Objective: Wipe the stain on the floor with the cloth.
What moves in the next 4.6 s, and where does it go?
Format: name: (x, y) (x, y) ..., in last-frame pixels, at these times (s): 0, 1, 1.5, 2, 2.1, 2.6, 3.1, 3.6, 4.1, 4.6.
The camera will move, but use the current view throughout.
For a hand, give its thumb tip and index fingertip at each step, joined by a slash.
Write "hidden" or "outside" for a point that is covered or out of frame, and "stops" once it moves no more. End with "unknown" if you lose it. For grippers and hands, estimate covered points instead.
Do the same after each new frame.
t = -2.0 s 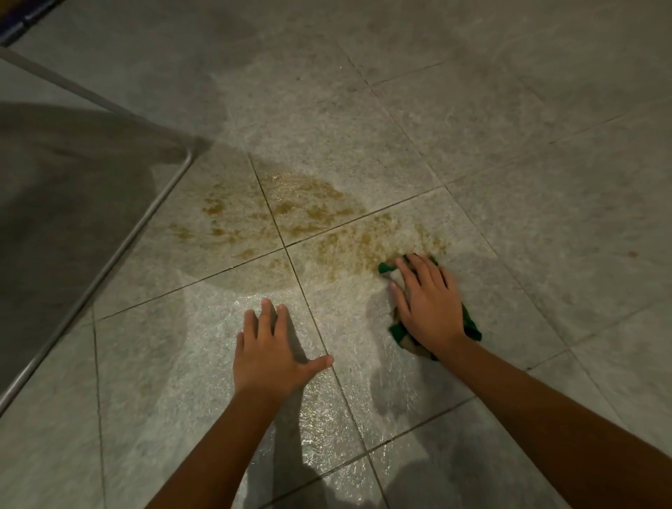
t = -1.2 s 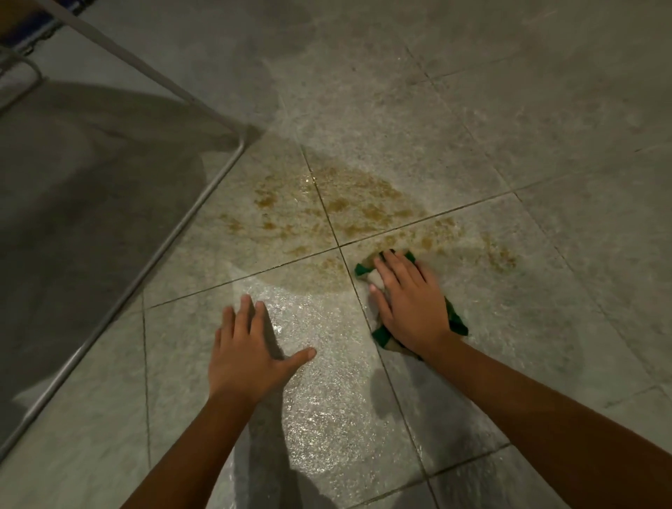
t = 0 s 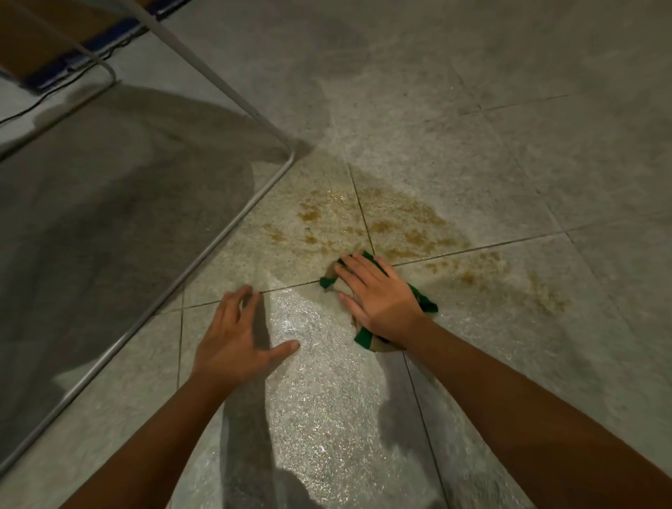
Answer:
green, beige and black cloth: (378, 301) (348, 290) (336, 271) (302, 261) (307, 258) (292, 257) (308, 262) (314, 240) (325, 253) (357, 250)
left hand: (306, 341)/(255, 284) (284, 339)/(238, 282) (265, 324)/(233, 275) (272, 315)/(228, 269) (271, 315)/(229, 269) (261, 319)/(229, 267) (254, 316)/(226, 267) (259, 311)/(225, 268) (290, 297)/(247, 246) (296, 298)/(250, 245)
right hand: (340, 290)/(345, 268) (309, 278)/(313, 261) (300, 256)/(303, 241) (266, 254)/(269, 240) (271, 251)/(275, 236) (255, 251)/(259, 237) (273, 252)/(279, 238) (276, 229)/(285, 214) (289, 242)/(294, 229) (321, 237)/(329, 225)

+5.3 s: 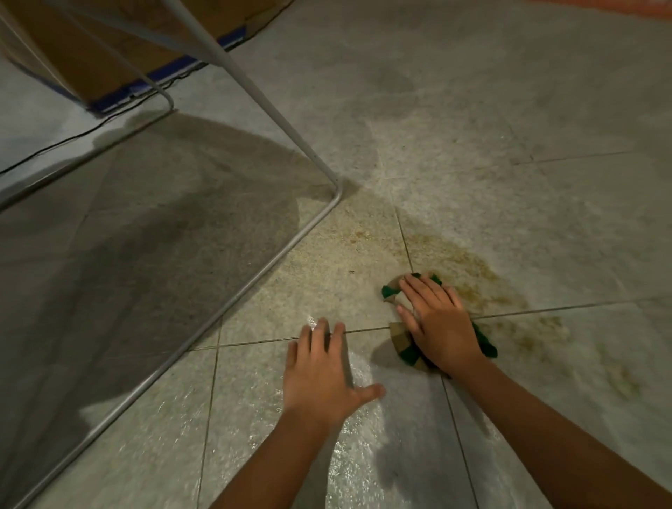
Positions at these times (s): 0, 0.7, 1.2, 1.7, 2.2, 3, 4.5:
green, beige and black cloth: (436, 323) (470, 348) (479, 353) (489, 389) (536, 400) (547, 414) (574, 414)
left hand: (386, 382)/(337, 312) (391, 387)/(339, 315) (429, 408)/(377, 333) (448, 428)/(397, 340) (447, 428)/(396, 341) (475, 430)/(427, 344) (473, 407)/(433, 329)
right hand: (401, 295)/(406, 287) (437, 318)/(438, 308) (446, 317)/(446, 308) (452, 354)/(449, 336) (503, 361)/(504, 348) (508, 376)/(505, 356) (541, 374)/(533, 356)

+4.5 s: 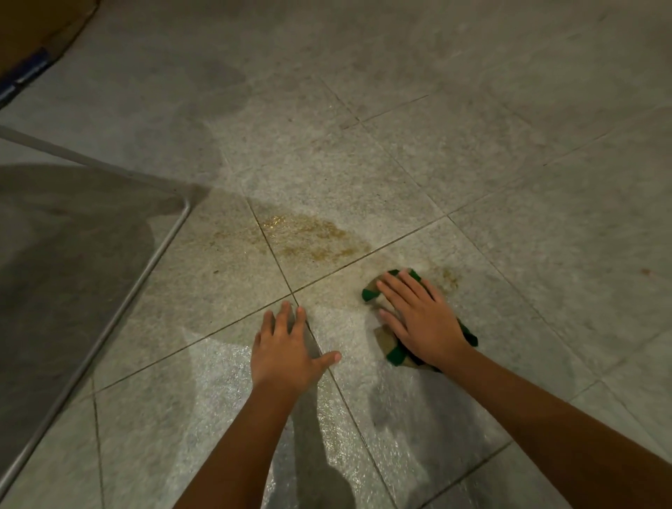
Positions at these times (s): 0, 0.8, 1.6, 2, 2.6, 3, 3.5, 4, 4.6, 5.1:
green, beige and black cloth: (416, 320) (428, 311) (385, 291) (343, 271) (336, 255) (355, 264) (309, 267) (304, 247) (303, 247) (282, 248)
left hand: (339, 347)/(297, 296) (339, 347)/(297, 296) (278, 323)/(211, 286) (278, 323)/(210, 288) (278, 321)/(210, 289) (253, 311)/(199, 278) (246, 311)/(187, 276) (246, 311)/(187, 276) (227, 310)/(175, 280) (226, 306)/(173, 277)
right hand: (382, 300)/(385, 287) (394, 295)/(393, 281) (349, 271)/(352, 259) (311, 260)/(321, 249) (307, 237)/(322, 230) (320, 246)/(328, 232) (271, 261)/(278, 246) (271, 229)/(284, 221) (267, 233)/(276, 224) (245, 236)/(250, 226)

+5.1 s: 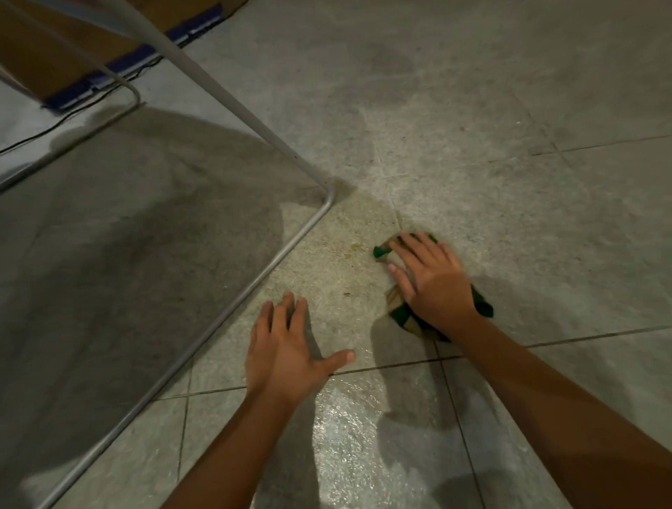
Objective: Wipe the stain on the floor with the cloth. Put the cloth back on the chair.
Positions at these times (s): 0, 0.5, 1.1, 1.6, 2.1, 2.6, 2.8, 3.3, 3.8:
green, beige and black cloth: (430, 289) (386, 282) (348, 287) (408, 358) (438, 350) (363, 222) hidden hidden hidden
left hand: (355, 346)/(299, 284) (335, 344)/(294, 288) (310, 374)/(264, 314) (297, 399)/(289, 358) (505, 471)/(426, 370) (279, 154)/(321, 172) unknown
right hand: (392, 261)/(394, 246) (350, 269)/(351, 252) (311, 275)/(318, 266) (375, 323)/(378, 319) (450, 298)/(424, 319) (511, 176)/(429, 221) unknown

